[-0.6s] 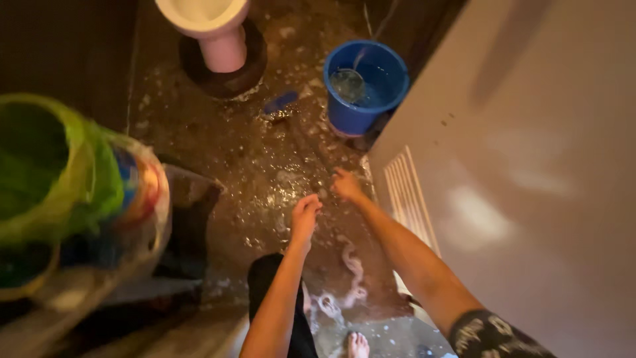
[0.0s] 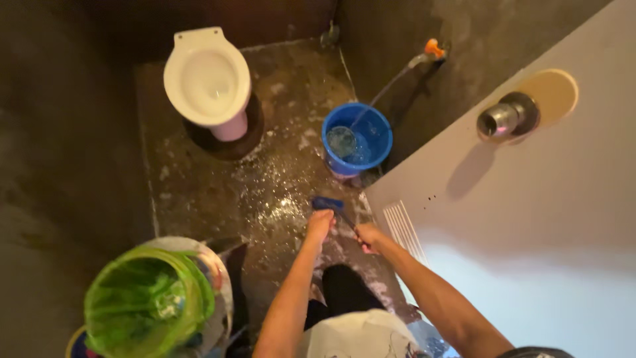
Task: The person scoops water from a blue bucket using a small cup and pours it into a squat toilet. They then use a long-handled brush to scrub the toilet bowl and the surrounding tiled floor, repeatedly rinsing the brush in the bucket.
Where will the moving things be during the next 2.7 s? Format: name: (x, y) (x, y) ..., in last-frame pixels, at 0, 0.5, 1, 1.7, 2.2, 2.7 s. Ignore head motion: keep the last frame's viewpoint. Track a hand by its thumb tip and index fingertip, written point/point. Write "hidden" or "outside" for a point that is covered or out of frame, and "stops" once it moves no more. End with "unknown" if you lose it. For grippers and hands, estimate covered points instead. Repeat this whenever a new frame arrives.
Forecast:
long-handled brush with blue head: (344, 218) (289, 102) (246, 53) (282, 75) (296, 82) (306, 106)
left hand: (331, 212)/(334, 213) (306, 131)/(310, 136) (264, 72)/(267, 79) (294, 88)/(294, 96) (282, 89)/(283, 94) (326, 116)/(327, 124)
right hand: (352, 227)/(353, 236) (312, 132)/(311, 132) (273, 75)/(271, 72) (313, 111)/(311, 110) (305, 118)/(304, 121) (322, 133)/(319, 137)

